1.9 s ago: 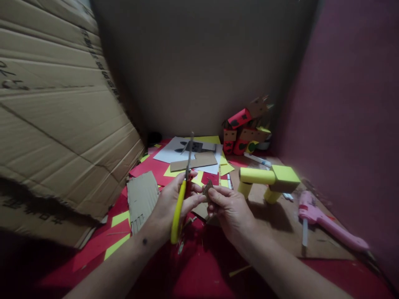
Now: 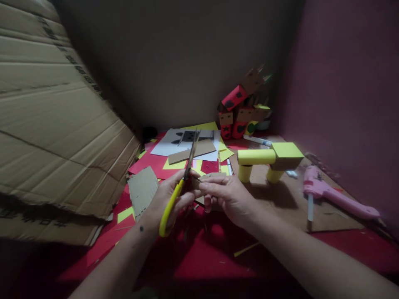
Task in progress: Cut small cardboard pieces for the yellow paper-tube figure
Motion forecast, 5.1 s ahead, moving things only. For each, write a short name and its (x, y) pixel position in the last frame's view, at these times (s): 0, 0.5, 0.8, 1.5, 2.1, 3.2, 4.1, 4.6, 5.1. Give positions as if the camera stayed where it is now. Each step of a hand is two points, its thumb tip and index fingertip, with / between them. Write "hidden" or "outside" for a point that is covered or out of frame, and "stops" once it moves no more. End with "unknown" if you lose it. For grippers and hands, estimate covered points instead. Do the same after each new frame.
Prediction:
scissors with red and yellow handles: (186, 175) (175, 170) (187, 180) (177, 171) (186, 173) (187, 176) (192, 178) (184, 169) (196, 180)
small brown cardboard cutout: (196, 184) (203, 182) (203, 182) (203, 183) (201, 184) (205, 179) (200, 183) (207, 176) (213, 198)
left hand: (202, 191)/(200, 179) (197, 187)/(190, 168) (202, 194)/(197, 173) (194, 179)/(192, 171) (202, 183)/(199, 176) (194, 183)/(193, 175) (199, 183)/(201, 193) (193, 176)/(192, 182) (196, 197)/(195, 186)
right hand: (201, 186)/(198, 189) (204, 184)/(207, 183) (204, 186)/(207, 184) (204, 186)/(208, 183) (200, 188)/(202, 186) (207, 179)/(205, 173) (200, 188)/(200, 182) (207, 181)/(208, 174) (215, 202)/(215, 194)

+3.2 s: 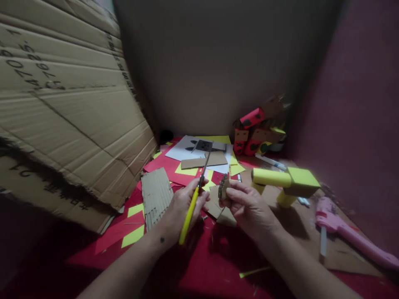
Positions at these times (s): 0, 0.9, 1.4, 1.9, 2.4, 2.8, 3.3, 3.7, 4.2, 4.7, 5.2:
small brown cardboard cutout: (223, 189) (217, 193) (225, 187) (228, 209) (229, 231) (227, 233) (226, 231) (227, 235) (224, 254) (241, 256) (244, 243)
left hand: (210, 191)/(208, 183) (218, 192)/(217, 203) (210, 185)/(205, 190) (208, 206)/(207, 195) (226, 235)/(226, 239) (223, 237)/(223, 241) (222, 234)/(220, 240) (225, 246)/(228, 248) (231, 275)/(229, 268) (249, 273)/(243, 280) (237, 253)/(231, 242)
right hand: (226, 190)/(223, 184) (219, 197)/(217, 191) (226, 191)/(226, 185) (231, 214)/(229, 206) (231, 237)/(228, 235) (230, 237)/(228, 238) (231, 237)/(227, 238) (233, 244)/(230, 232) (258, 292)/(242, 253) (247, 279)/(249, 262) (249, 248)/(249, 238)

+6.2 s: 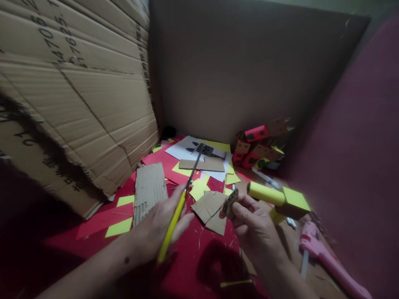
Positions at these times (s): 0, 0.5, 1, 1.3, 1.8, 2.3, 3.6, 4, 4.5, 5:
scissors with red and yellow handles: (186, 189) (202, 214) (203, 216) (203, 217) (203, 218) (185, 191) (188, 186) stops
small brown cardboard cutout: (230, 202) (230, 191) (231, 193) (232, 193) (229, 195) (218, 200) (220, 200) (219, 199) (221, 203) (220, 207)
left hand: (189, 213)/(191, 191) (180, 234)/(195, 199) (179, 233)/(197, 203) (181, 232)/(195, 208) (185, 237)/(198, 209) (176, 209)/(182, 191) (229, 198)/(223, 201) (222, 194)/(214, 197) (221, 204)/(222, 200) (220, 206)/(222, 207)
right hand: (233, 205)/(234, 201) (228, 200)/(230, 198) (229, 200)/(230, 199) (228, 200)/(231, 198) (227, 199)/(229, 198) (221, 199)/(223, 196) (220, 201)/(222, 203) (214, 204)/(217, 217) (218, 207)/(219, 217) (222, 214)/(221, 218)

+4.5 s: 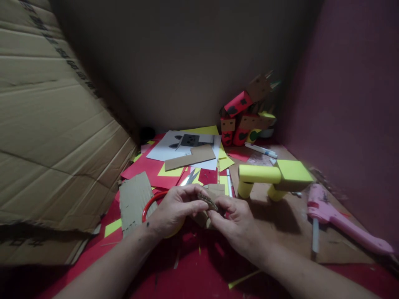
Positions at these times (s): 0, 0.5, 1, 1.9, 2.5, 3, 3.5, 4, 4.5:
scissors with red and yellow handles: (175, 190) (175, 190) (175, 190) (175, 190) (175, 190) (177, 194) (180, 208) (186, 232) (186, 234)
small brown cardboard cutout: (209, 203) (207, 210) (204, 222) (210, 200) (210, 207) (211, 208) (218, 202) stops
left hand: (209, 206)/(209, 200) (206, 211)/(208, 211) (208, 220)/(210, 223) (211, 210)/(206, 212) (202, 217)/(195, 213) (168, 208)/(168, 200) unknown
right hand: (207, 209)/(210, 221) (212, 217)/(211, 223) (211, 222)/(200, 230) (212, 206)/(214, 203) (210, 209)/(209, 203) (211, 210)/(211, 204) (217, 207)/(217, 200) stops

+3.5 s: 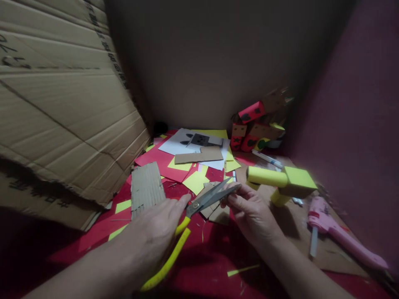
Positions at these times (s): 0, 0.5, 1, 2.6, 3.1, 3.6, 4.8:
scissors with red and yellow handles: (189, 197) (195, 216) (195, 217) (173, 191) (204, 186) (208, 185) (206, 198)
small brown cardboard cutout: (229, 191) (231, 192) (231, 193) (221, 198) (218, 202) (219, 203) (212, 225)
right hand: (229, 195)/(229, 190) (229, 196)/(229, 192) (228, 196)/(228, 191) (220, 200)/(224, 196) (215, 210)/(216, 204) (221, 201)/(225, 203) (217, 220)/(211, 217)

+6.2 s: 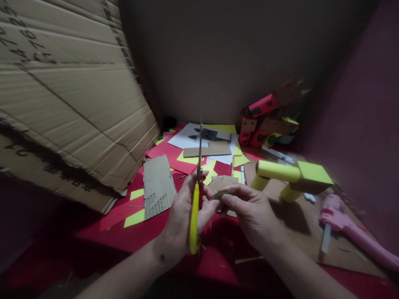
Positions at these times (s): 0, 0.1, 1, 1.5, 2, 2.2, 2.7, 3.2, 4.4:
scissors with red and yellow handles: (199, 179) (198, 179) (200, 177) (203, 179) (203, 181) (201, 178) (199, 177) (193, 174) (202, 208)
small brown cardboard cutout: (221, 195) (221, 195) (222, 197) (224, 199) (225, 201) (222, 201) (220, 204) (223, 201) (232, 188)
left hand: (222, 199)/(209, 175) (222, 198)/(209, 174) (223, 204)/(210, 175) (223, 211)/(214, 181) (224, 215)/(216, 183) (221, 210)/(213, 182) (216, 193)/(212, 181) (212, 196)/(204, 178) (192, 222)/(207, 200)
right hand: (222, 196)/(221, 193) (222, 196)/(221, 192) (222, 201)/(221, 200) (222, 205)/(220, 202) (223, 205)/(219, 202) (222, 203)/(220, 205) (223, 202)/(218, 200) (221, 202)/(222, 192) (235, 188)/(236, 184)

